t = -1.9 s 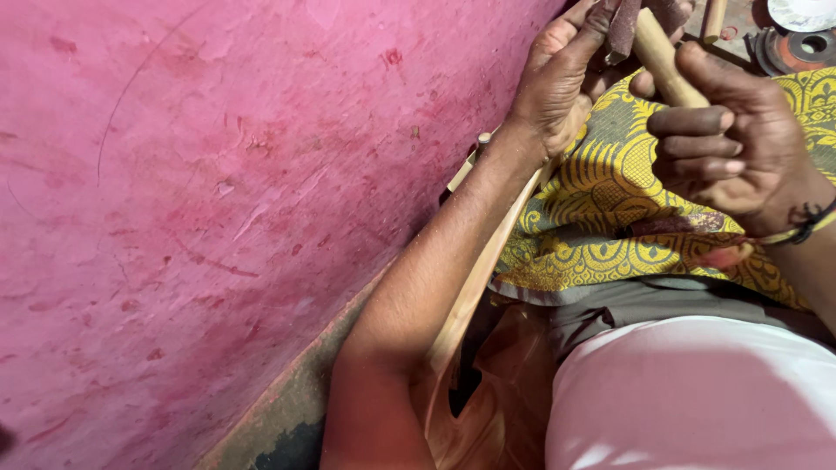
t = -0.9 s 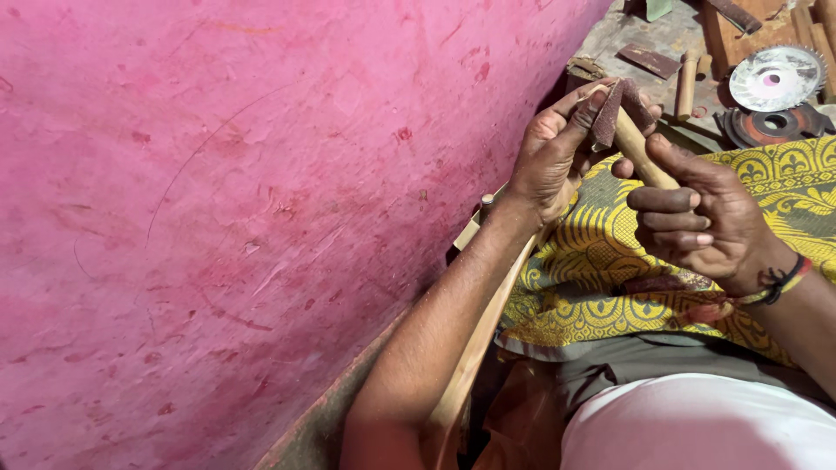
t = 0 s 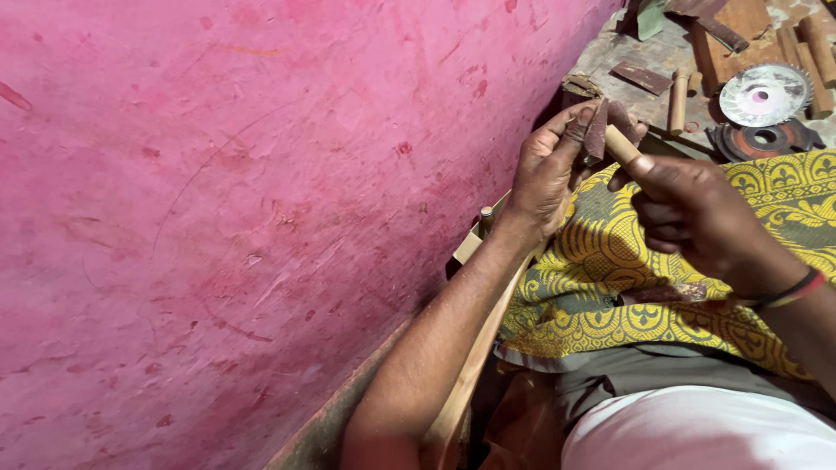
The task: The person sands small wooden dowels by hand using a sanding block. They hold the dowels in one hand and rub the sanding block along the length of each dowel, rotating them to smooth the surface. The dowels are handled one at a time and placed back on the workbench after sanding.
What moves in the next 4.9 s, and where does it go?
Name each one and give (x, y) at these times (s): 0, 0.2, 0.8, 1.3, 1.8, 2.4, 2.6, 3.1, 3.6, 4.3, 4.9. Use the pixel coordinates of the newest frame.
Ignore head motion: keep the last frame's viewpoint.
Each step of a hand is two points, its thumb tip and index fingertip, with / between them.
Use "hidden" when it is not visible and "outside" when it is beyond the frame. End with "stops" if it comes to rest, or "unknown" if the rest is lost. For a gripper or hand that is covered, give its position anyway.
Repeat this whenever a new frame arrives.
light wooden dowel with rounded tip: (640, 166) (637, 167) (643, 167) (639, 168) (633, 169) (636, 167) (633, 172) (632, 171) (634, 178) (646, 182) (637, 168)
right hand: (646, 163)/(627, 192) (647, 162)/(620, 193) (629, 171)/(625, 175) (632, 166)/(614, 175) (641, 162)/(607, 190) (625, 175)/(618, 191) (626, 177)/(617, 191) (626, 175)/(616, 190) (619, 178)/(614, 191) (640, 165)/(612, 201) (617, 181)/(633, 167)

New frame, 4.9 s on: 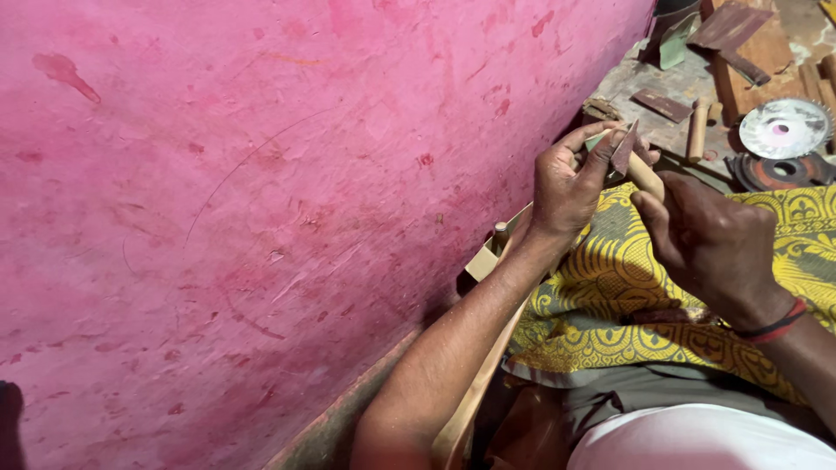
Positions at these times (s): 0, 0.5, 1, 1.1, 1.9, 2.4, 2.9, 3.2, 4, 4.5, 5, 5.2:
light wooden dowel with rounded tip: (656, 189) (661, 188) (650, 188) (658, 189) (658, 193) (660, 187) (680, 200) (676, 200) (678, 196) (663, 189) (666, 204) (651, 193)
folded maroon sandpaper with green backing: (626, 146) (626, 149) (618, 149) (627, 148) (627, 148) (632, 149) (641, 142) (642, 142) (651, 143) (635, 134) (629, 140) (624, 141)
left hand: (612, 136)/(628, 136) (612, 137)/(624, 136) (609, 143)/(624, 136) (613, 138)/(623, 131) (614, 139)/(622, 131) (616, 144)/(638, 129) (623, 149)/(639, 133) (621, 136)/(645, 135) (626, 156)/(652, 140) (605, 139)/(628, 131) (615, 138)/(634, 133) (609, 139)/(630, 140)
right hand: (636, 201)/(652, 188) (642, 195)/(636, 198) (649, 193)/(622, 211) (657, 186)/(619, 209) (645, 189)/(640, 212) (653, 188)/(639, 202) (686, 166)/(651, 193) (681, 173)/(660, 199) (687, 169)/(669, 194) (680, 181)/(647, 211) (675, 176)/(651, 208) (649, 193)/(635, 226)

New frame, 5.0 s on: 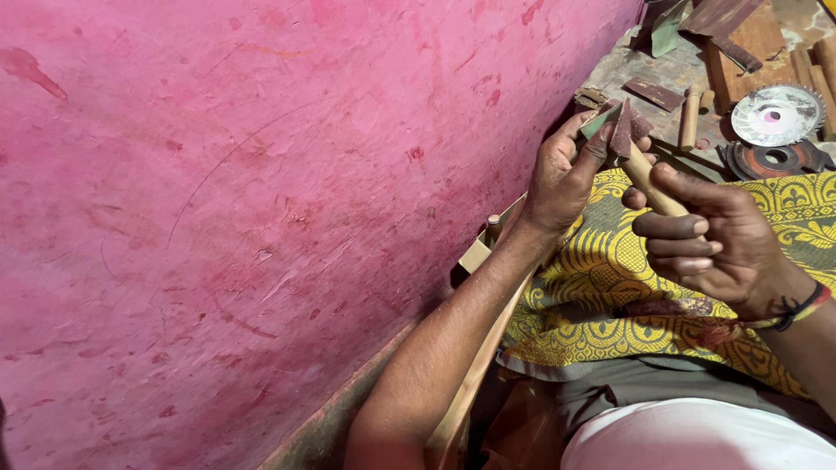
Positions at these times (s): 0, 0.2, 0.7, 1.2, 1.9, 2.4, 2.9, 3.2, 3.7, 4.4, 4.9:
light wooden dowel with rounded tip: (660, 195) (645, 184) (660, 198) (664, 194) (652, 182) (658, 178) (648, 190) (645, 187) stops
left hand: (608, 127)/(627, 122) (601, 128)/(624, 129) (608, 131)/(634, 135) (615, 130)/(637, 137) (616, 126)/(623, 125) (618, 124)/(622, 118) (612, 125)/(629, 124) (614, 130)/(630, 136) (614, 126)/(628, 126) (612, 130)/(634, 132) (615, 125)/(631, 124)
right hand: (668, 166)/(645, 199) (643, 184)/(629, 217) (660, 170)/(651, 208) (677, 172)/(665, 208) (630, 189)/(623, 214) (640, 180)/(639, 211) (657, 162)/(646, 206) (634, 177)/(648, 217) (638, 181)/(637, 216) (631, 179)/(631, 215) (644, 177)/(642, 210)

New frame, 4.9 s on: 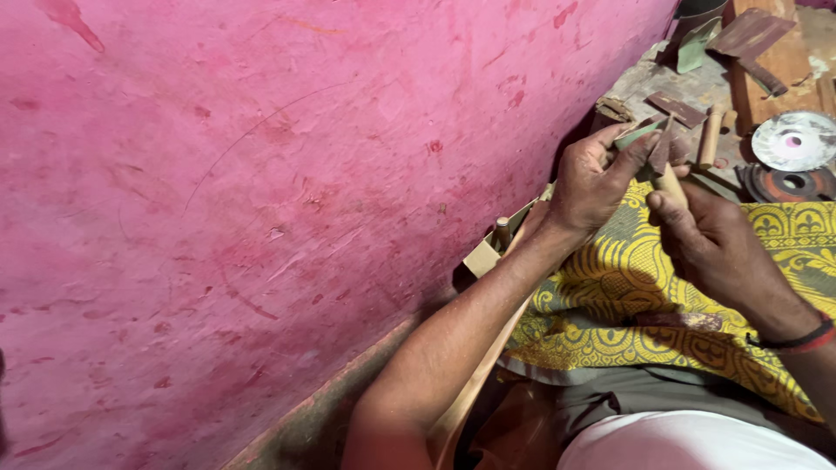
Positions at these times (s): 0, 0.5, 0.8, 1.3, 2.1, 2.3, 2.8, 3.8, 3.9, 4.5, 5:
light wooden dowel with rounded tip: (677, 200) (689, 195) (707, 211) (693, 209) (673, 206) (673, 204) (694, 201) (696, 207) (697, 196) (691, 197) (686, 209)
folded maroon sandpaper with green backing: (661, 145) (668, 143) (672, 146) (660, 141) (654, 143) (659, 147) (678, 146) (663, 142) (673, 144) (669, 144) (655, 142)
right hand: (676, 194)/(670, 227) (665, 190)/(665, 224) (684, 185)/(677, 228) (690, 175)/(683, 220) (668, 193)/(652, 226) (656, 202)/(660, 228) (664, 201)/(663, 231) (708, 172)/(707, 219) (677, 191)/(677, 228) (680, 197)/(676, 230) (693, 183)/(687, 215)

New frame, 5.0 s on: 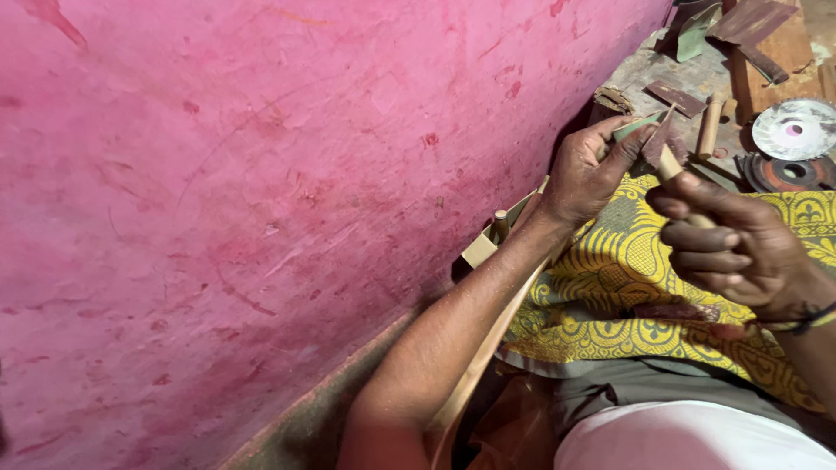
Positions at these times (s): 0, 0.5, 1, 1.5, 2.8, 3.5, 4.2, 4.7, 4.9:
folded maroon sandpaper with green backing: (658, 136) (675, 137) (674, 142) (672, 139) (677, 139) (672, 142) stops
left hand: (650, 133)/(669, 139) (653, 135)/(675, 132) (663, 144)/(645, 128) (658, 136)/(666, 132) (663, 139)/(659, 132) (659, 138)/(672, 134) (662, 141)/(664, 135) (656, 144)/(674, 137) (665, 141)/(660, 136)
right hand: (696, 176)/(689, 209) (700, 172)/(698, 218) (666, 191)/(683, 230) (663, 188)/(664, 227) (671, 196)/(685, 228) (676, 179)/(676, 222) (677, 192)/(683, 230) (710, 166)/(706, 214) (677, 190)/(687, 231)

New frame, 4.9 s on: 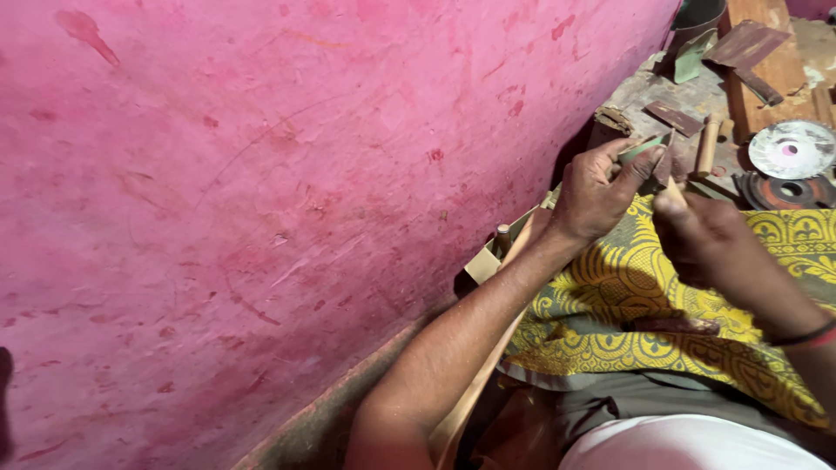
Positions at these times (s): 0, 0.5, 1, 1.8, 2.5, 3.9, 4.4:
light wooden dowel with rounded tip: (679, 206) (682, 220) (694, 217) (679, 222) (681, 212) (660, 202) (664, 210)
folded maroon sandpaper with green backing: (661, 159) (659, 158) (665, 158) (655, 160) (665, 158) (649, 154) (631, 161)
left hand: (656, 154)/(651, 149) (646, 151)/(657, 147) (648, 155)/(661, 154) (650, 150)/(662, 147) (651, 150)/(659, 141) (631, 139)/(650, 141) (613, 126)/(650, 144)
right hand: (667, 201)/(677, 241) (693, 186)/(698, 228) (696, 189)/(697, 230) (680, 195)/(681, 228) (669, 203)/(665, 238) (666, 202)/(634, 219) (680, 203)/(647, 221)

